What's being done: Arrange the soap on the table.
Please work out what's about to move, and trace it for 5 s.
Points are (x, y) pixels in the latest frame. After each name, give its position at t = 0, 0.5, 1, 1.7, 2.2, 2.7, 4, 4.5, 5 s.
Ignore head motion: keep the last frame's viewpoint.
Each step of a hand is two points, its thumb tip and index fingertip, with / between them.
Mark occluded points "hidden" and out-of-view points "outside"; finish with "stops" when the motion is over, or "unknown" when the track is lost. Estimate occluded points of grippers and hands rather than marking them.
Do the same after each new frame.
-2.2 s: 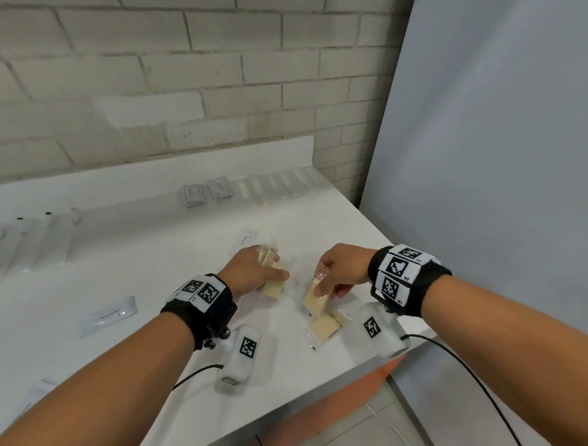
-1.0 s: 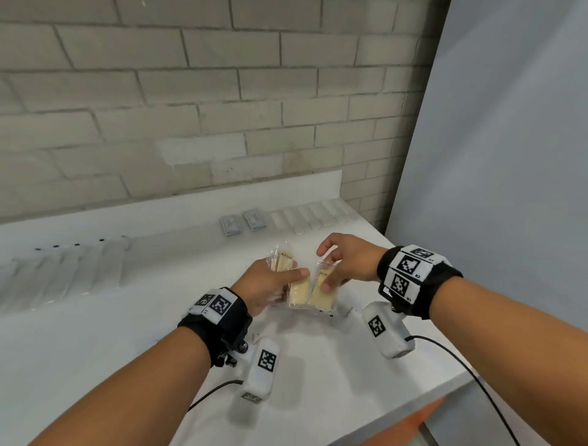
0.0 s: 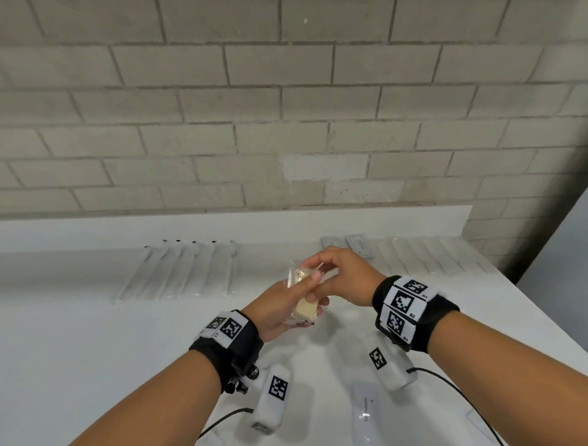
bunch of wrapped yellow soap bars: (303, 296) (292, 287) (285, 282) (291, 275) (297, 245) (301, 245) stops
left hand: (320, 268)/(332, 280) (305, 281)/(310, 280) (307, 281)/(310, 272) (296, 265)/(290, 269) (303, 242)/(294, 249) (304, 243)/(291, 248) (298, 242)/(299, 246) (304, 245)/(302, 248) (305, 246)/(302, 249)
right hand: (306, 297)/(299, 265) (286, 319)/(279, 231) (277, 319)/(270, 232) (293, 292)/(276, 245) (300, 262)/(309, 241) (304, 254)/(308, 253) (310, 255)/(313, 250) stops

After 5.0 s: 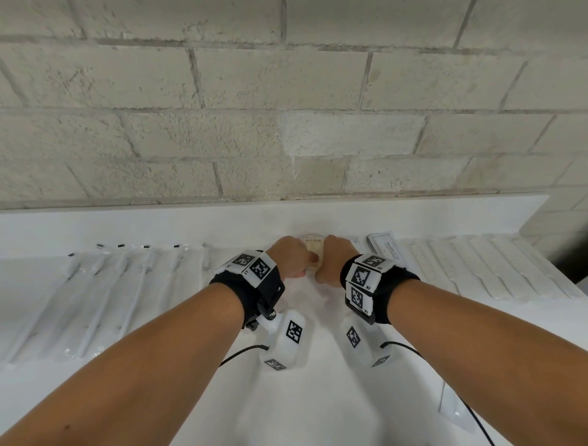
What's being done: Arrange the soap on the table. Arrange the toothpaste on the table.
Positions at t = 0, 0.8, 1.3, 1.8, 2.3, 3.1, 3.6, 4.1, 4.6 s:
white toothpaste sachet: (457, 407) (457, 407) (457, 407) (424, 410) (419, 436) (484, 437) (349, 438) outside outside
left hand: (314, 255)/(308, 257) (360, 304)/(349, 290) outside/(424, 442) outside outside outside outside outside outside
right hand: (319, 269)/(325, 255) (407, 332)/(401, 301) outside/(476, 416) outside outside outside outside outside outside

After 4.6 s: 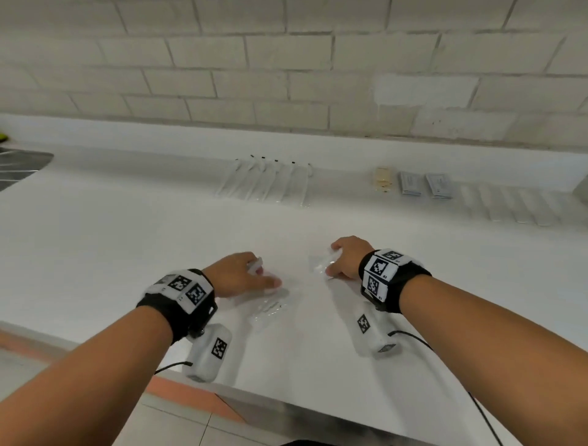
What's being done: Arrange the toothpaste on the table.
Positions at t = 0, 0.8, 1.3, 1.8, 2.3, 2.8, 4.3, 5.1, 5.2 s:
white toothpaste sachet: (256, 267) (277, 255) (334, 231) (342, 177) (349, 158) (346, 171) stops
white toothpaste sachet: (329, 263) (306, 269) hidden hidden hidden hidden hidden hidden hidden
left hand: (279, 278)/(260, 277) (289, 255)/(295, 262) (353, 221)/(365, 225) (346, 177)/(356, 173) (350, 165)/(345, 163) (340, 175)/(341, 166) (336, 170)/(332, 171) (341, 174)/(334, 165) (337, 177)/(333, 165)
right hand: (327, 270)/(332, 247) (313, 268)/(311, 257) (338, 232)/(340, 198) (345, 181)/(338, 150) (346, 168)/(349, 159) (349, 169)/(345, 171) (349, 173)/(350, 168) stops

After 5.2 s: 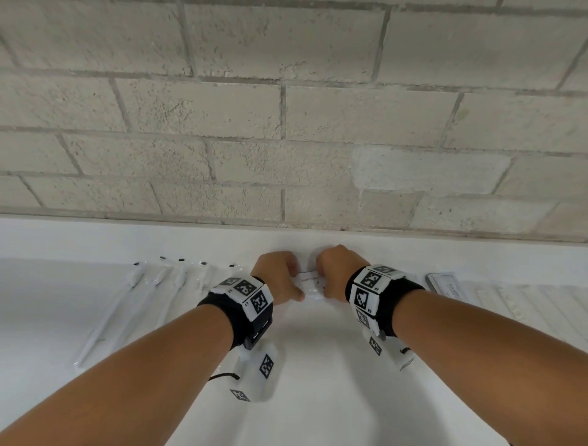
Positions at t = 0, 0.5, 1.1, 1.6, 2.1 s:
left hand: (304, 296)/(295, 277) (309, 300)/(297, 280) (302, 290)/(293, 275) (298, 287)/(293, 272) (296, 284)/(291, 268)
right hand: (326, 286)/(322, 273) (327, 298)/(324, 279) (325, 276)/(323, 269) (328, 284)/(325, 271) (329, 281)/(326, 271)

